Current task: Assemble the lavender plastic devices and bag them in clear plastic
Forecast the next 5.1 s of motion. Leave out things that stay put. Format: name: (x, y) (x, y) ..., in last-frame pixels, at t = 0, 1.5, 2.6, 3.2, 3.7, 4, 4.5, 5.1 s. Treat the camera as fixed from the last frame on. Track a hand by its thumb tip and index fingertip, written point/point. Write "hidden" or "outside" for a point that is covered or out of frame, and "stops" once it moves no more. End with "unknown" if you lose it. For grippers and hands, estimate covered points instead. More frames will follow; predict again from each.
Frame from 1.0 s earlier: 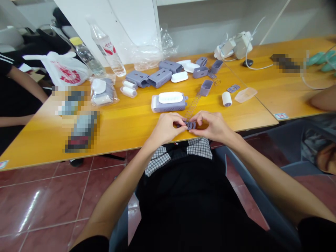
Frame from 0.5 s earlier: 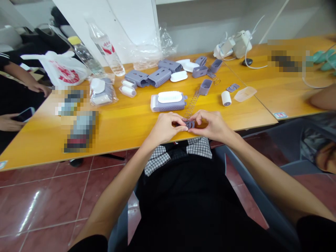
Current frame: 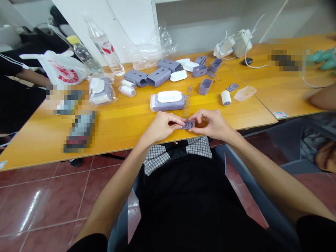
small lavender plastic plate: (188, 125) (187, 123) (186, 124) (187, 125) (188, 120) (187, 121) (187, 120) (180, 118)
long metal coil spring: (188, 104) (182, 104) hidden (214, 83) (211, 98) (215, 103) (203, 101) (204, 105)
left hand: (183, 127)/(187, 126) (184, 125)/(182, 123) (184, 127)/(183, 127) (184, 126)/(185, 125) (182, 124)/(186, 122) (181, 125)/(184, 122) (181, 125)/(183, 122) (179, 123)/(179, 117)
right hand: (188, 131)/(202, 125) (191, 122)/(195, 122) (192, 123)/(193, 125) (209, 96)/(206, 91) (203, 94)/(211, 88) (198, 97)/(209, 96) (186, 111)/(189, 111) (185, 123)/(186, 115)

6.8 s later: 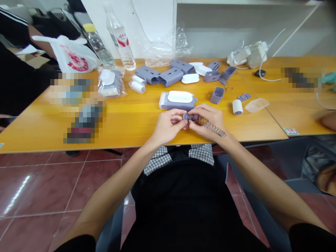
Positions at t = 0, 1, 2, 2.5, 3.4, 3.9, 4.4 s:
long metal coil spring: (209, 125) (216, 117) (217, 119) (218, 118) stops
right hand: (189, 121)/(187, 116) (189, 119)/(191, 112) (189, 123)/(195, 119) stops

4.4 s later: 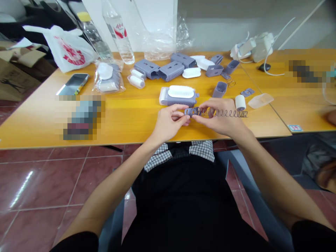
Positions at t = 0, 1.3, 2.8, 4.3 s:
small lavender plastic plate: (191, 111) (190, 114) (189, 116) (185, 118)
long metal coil spring: (222, 113) (217, 107) (215, 120) (211, 126)
right hand: (192, 116)/(198, 114) (187, 111)/(203, 124) (194, 121)/(193, 119) (192, 124)/(190, 123)

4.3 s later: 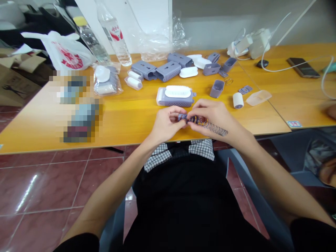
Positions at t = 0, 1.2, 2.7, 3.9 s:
small lavender plastic plate: (183, 118) (192, 119) (207, 104) (210, 104)
long metal coil spring: (208, 125) (213, 108) (210, 90) (205, 86)
left hand: (187, 122)/(186, 115) (194, 117)/(193, 111) (182, 122)/(183, 113) (180, 121)/(178, 108)
right hand: (189, 123)/(187, 123) (187, 116)/(191, 116) (199, 107)/(201, 101) (205, 119)/(207, 105)

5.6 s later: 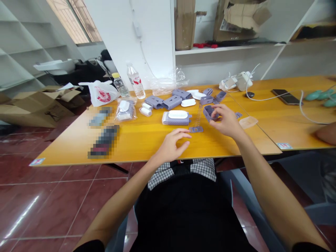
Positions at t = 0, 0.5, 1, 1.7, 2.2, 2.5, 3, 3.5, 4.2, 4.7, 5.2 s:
small lavender plastic plate: (196, 130) (196, 130) (196, 130) (196, 130) (196, 130) (201, 128) (203, 129) (200, 129) (202, 135) (201, 132) (198, 128)
long metal coil spring: (199, 115) (199, 115) (199, 115) (202, 119) (201, 119) (201, 118) (203, 120) (201, 119) (202, 122) (202, 122) (200, 120)
lavender end cap with slot: (210, 113) (208, 101) (201, 96) (201, 103) (201, 105) (200, 107) (203, 109) (202, 109) (202, 107) (203, 107) (204, 110)
left hand: (188, 141)/(191, 138) (203, 103)/(204, 94) (195, 92)/(195, 86) (197, 102)/(193, 100) (199, 109)/(199, 104) (197, 111)/(200, 106) (199, 114)/(202, 109) (199, 112)/(199, 107) (200, 111)/(199, 107) (201, 112)/(201, 106) (202, 117)/(202, 106)
right hand: (211, 120)/(210, 119) (211, 114)/(202, 119) (201, 112)/(210, 94) (196, 113)/(196, 112) (197, 114)/(198, 113) (196, 115)/(198, 113) (197, 116)/(205, 110) (197, 115)/(203, 108) (197, 113)/(204, 106) (198, 113)/(205, 105) (200, 124)/(205, 100)

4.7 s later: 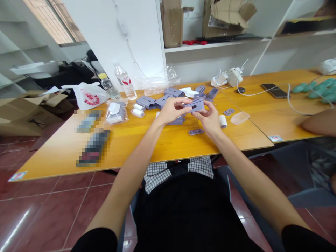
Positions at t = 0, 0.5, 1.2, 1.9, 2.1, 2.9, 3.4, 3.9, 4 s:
small lavender plastic plate: (195, 132) (192, 128) (187, 127) (183, 125) (184, 122) (186, 109) (187, 112) hidden hidden
long metal coil spring: (196, 120) (194, 119) (197, 120) (194, 122) (195, 122) (198, 111) (199, 115) (197, 120) hidden
lavender end cap with slot: (195, 106) (197, 109) (210, 113) (209, 123) (215, 121) (217, 117) (218, 118) (207, 121) (205, 122)
lavender device body with white oval brush: (174, 120) (174, 120) (168, 123) (168, 124) (169, 122) (172, 114) (174, 114) (181, 122) (182, 122)
left hand: (193, 111)/(194, 105) (196, 116)/(195, 104) (171, 131)/(174, 112) (172, 133)/(177, 118) (172, 130)/(176, 115) (173, 123)/(176, 107) (176, 125)/(179, 108) (183, 132)/(189, 115) (184, 133)/(190, 116)
right hand: (191, 112)/(198, 103) (194, 123)/(197, 99) (205, 121)/(202, 107) (200, 124)/(204, 124) (201, 121)/(207, 120) (206, 112)/(211, 111) (205, 116)/(209, 113) (196, 113)/(199, 117) (198, 106)/(197, 117)

